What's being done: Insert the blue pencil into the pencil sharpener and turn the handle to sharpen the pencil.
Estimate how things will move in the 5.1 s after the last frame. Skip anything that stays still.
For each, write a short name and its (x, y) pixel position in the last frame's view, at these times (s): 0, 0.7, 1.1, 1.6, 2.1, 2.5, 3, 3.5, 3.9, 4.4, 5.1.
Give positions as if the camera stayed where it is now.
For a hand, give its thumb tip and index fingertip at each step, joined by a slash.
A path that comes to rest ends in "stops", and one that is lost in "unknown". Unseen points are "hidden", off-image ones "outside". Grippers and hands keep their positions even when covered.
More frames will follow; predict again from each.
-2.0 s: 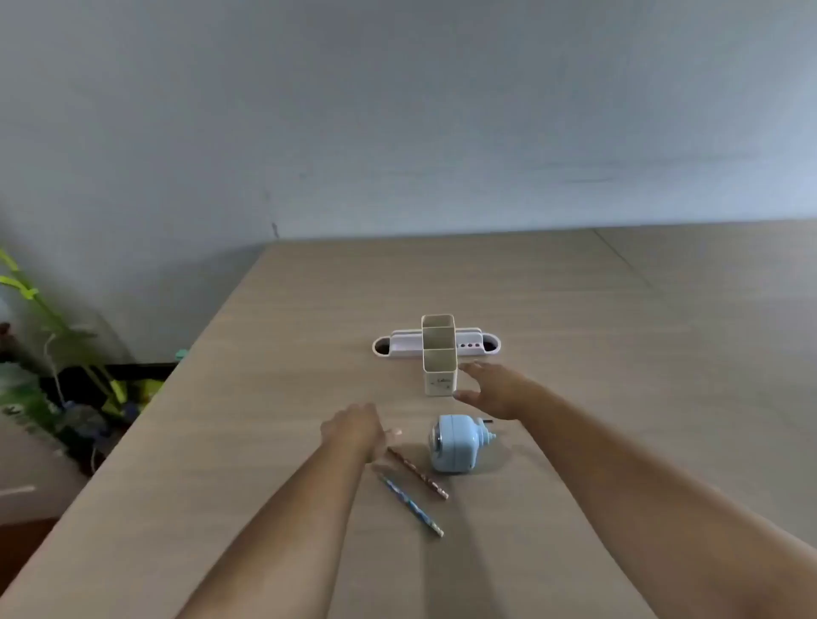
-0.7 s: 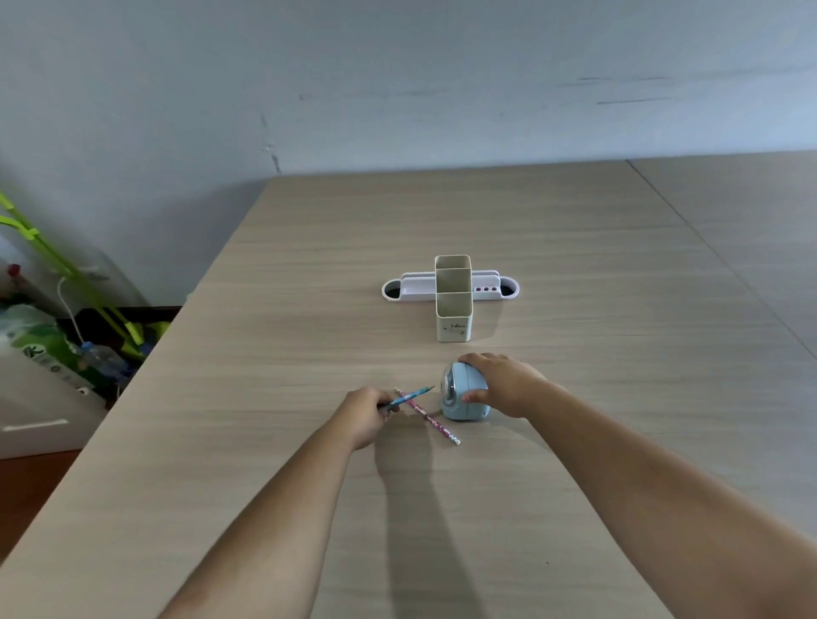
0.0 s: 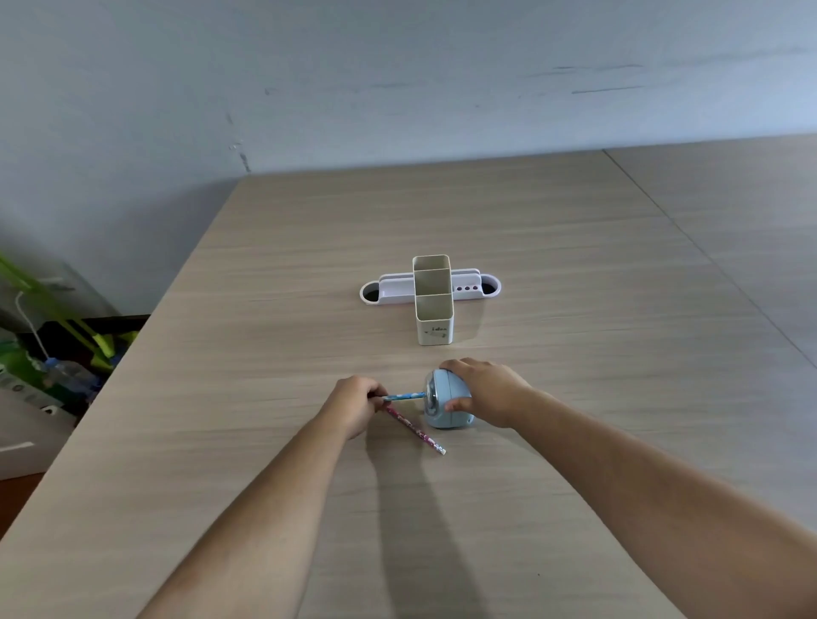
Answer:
light blue hand-crank pencil sharpener: (451, 398) (459, 395) (466, 396) (467, 394) stops
left hand: (379, 398)/(389, 404) (460, 426)/(461, 348) (456, 410)/(459, 369) (457, 403)/(462, 373) (454, 403)/(461, 372) (448, 393)/(460, 370) (451, 394)/(460, 369) (453, 398)/(460, 370) (456, 402)/(461, 369) (450, 387)/(460, 366) (461, 399)/(463, 370)
right hand: (443, 404)/(441, 364) (502, 390)/(493, 389) (494, 420)/(496, 420) (502, 420)/(501, 414) (500, 426)/(499, 421) (493, 406)/(495, 406) (493, 405)/(493, 405) (494, 420)/(499, 417) (493, 395)/(491, 393) (494, 408)/(493, 406) (494, 362)/(496, 361)

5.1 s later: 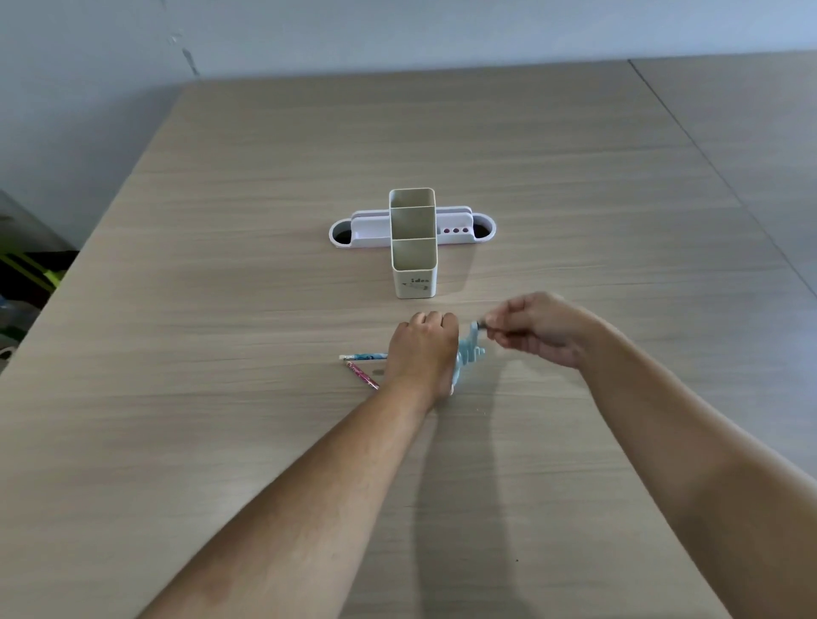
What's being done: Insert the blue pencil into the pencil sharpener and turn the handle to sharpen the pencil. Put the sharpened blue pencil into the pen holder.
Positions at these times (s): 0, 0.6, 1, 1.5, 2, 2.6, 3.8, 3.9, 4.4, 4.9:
blue pencil: (371, 357) (371, 357) (371, 357) (371, 357) (371, 357) hidden (340, 320) (332, 314) (384, 230) (391, 254)
left hand: (441, 366)/(445, 333) (435, 361)/(445, 330) (440, 363)/(446, 330) (435, 361)/(444, 330) (435, 359)/(444, 327) (433, 375)/(420, 306) (340, 356)/(351, 351) (340, 342)/(347, 334) (385, 229)/(391, 232) (400, 256)/(384, 239)
right hand: (483, 325)/(485, 324) (480, 359)/(475, 358) (473, 334)/(472, 336) (475, 352)/(477, 357) (477, 356)/(482, 356) (482, 335)/(487, 338) (434, 370)/(424, 318) (429, 374)/(424, 325) (433, 284)/(424, 254) (436, 286)/(423, 272)

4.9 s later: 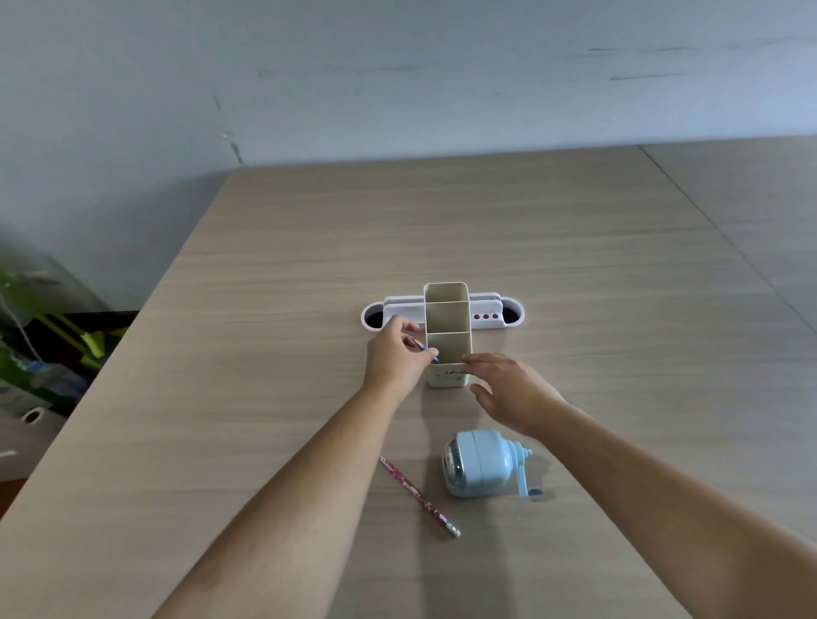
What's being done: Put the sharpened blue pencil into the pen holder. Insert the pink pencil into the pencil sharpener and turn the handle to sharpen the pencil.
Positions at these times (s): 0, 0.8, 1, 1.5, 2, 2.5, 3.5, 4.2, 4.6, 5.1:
pink pencil: (420, 496) (406, 522) (388, 503) (399, 462) (397, 463) (395, 461) (416, 461) (409, 458) stops
left hand: (435, 351)/(419, 334) (404, 501)/(404, 500) (392, 481)/(391, 497) (382, 468)/(406, 458) (373, 463)/(396, 457) (368, 466)/(376, 464) (420, 469)/(418, 454) (484, 490)/(483, 430) (475, 482)/(484, 430) (486, 490)/(486, 430)
right hand: (472, 382)/(457, 365) (490, 475)/(478, 420) (491, 478)/(480, 427) (492, 481)/(482, 433) (490, 481)/(479, 430) (488, 479)/(475, 424) (483, 481)/(473, 416) (540, 463)/(545, 465) (536, 508)/(544, 508) (535, 508)/(540, 507)

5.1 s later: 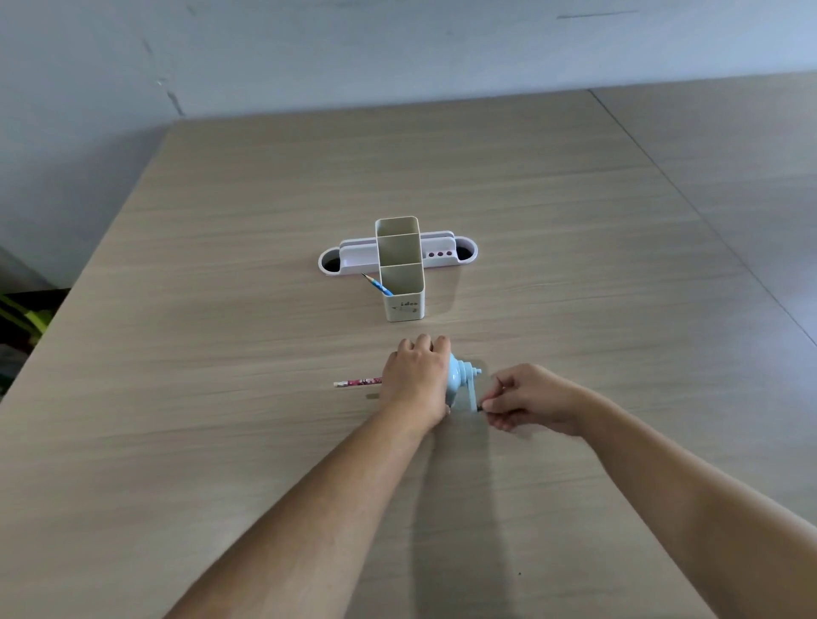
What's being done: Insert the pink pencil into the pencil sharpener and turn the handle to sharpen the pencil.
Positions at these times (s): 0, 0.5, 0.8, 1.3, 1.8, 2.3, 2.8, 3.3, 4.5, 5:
left hand: (441, 404)/(439, 351) (435, 401)/(441, 351) (431, 396)/(439, 350) (426, 394)/(440, 350) (427, 393)/(439, 349) (428, 394)/(440, 350) (434, 397)/(441, 350) (437, 397)/(441, 350) stops
right hand: (483, 412)/(487, 409) (486, 401)/(487, 400) (476, 365)/(472, 368) (479, 387)/(480, 384) (477, 399)/(482, 397) (479, 411)/(484, 408) (475, 382)/(477, 382) (471, 354)/(472, 354) (475, 340)/(477, 340) (470, 334)/(473, 334)

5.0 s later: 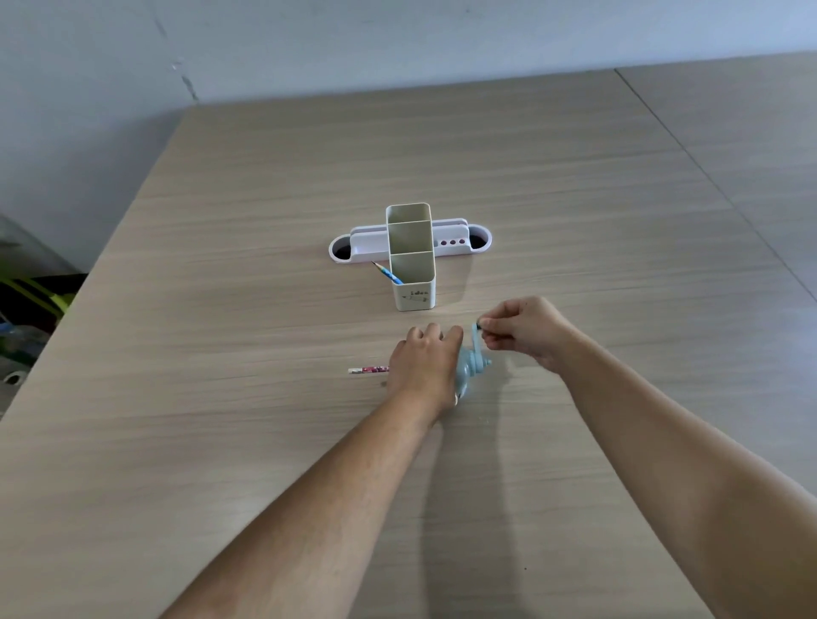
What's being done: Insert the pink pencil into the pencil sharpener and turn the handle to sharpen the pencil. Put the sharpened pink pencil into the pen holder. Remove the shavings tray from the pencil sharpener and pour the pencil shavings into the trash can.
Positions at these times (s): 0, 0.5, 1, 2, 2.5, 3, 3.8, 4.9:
pink pencil: (377, 369) (377, 369) (377, 369) (345, 353) (412, 295) (426, 262) (441, 271) (441, 271)
left hand: (450, 387)/(452, 341) (447, 385)/(452, 341) (463, 420)/(457, 319) (321, 380)/(322, 379) (394, 329)/(392, 320) (406, 317)/(398, 277) (458, 378)/(448, 322) (454, 379)/(449, 325)
right hand: (481, 325)/(484, 326) (482, 328)/(484, 326) (507, 333)/(495, 336) (429, 378)/(430, 322) (427, 261)/(421, 275) (434, 252)/(431, 262) (511, 386)/(515, 396) (514, 392)/(513, 345)

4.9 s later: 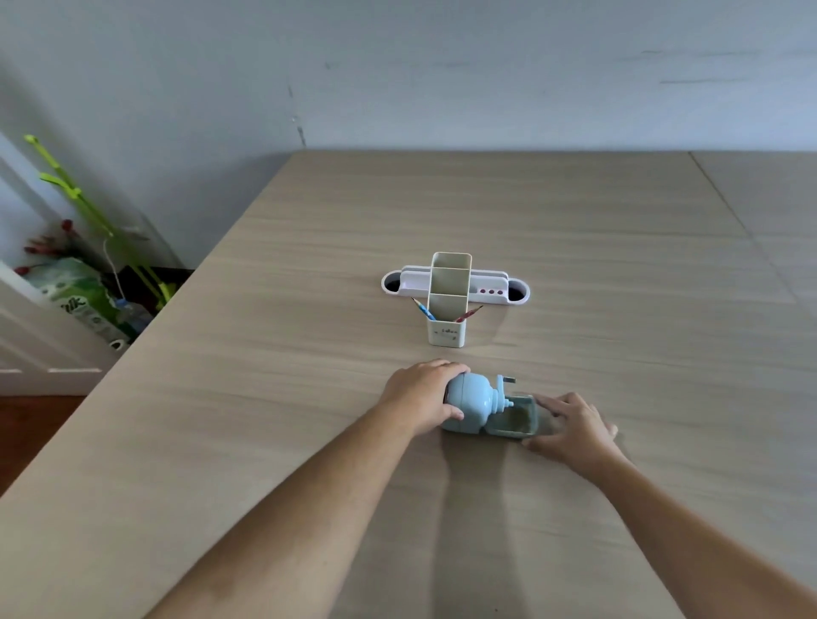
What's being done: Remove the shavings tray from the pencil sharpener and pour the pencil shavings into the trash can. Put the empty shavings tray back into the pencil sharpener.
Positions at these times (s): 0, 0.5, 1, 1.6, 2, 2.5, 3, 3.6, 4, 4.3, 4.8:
translucent blue shavings tray: (512, 416) (441, 352) outside outside outside outside outside outside (267, 431) (484, 440) (509, 418)
left hand: (463, 412)/(467, 363) (411, 410)/(397, 332) outside outside outside outside outside outside (254, 471)/(250, 413) (447, 450)/(437, 388) (460, 416)/(460, 361)
right hand: (520, 438)/(528, 395) (449, 390)/(462, 327) outside outside outside outside outside outside (296, 429)/(287, 430) (510, 434)/(517, 439) (522, 415)/(531, 420)

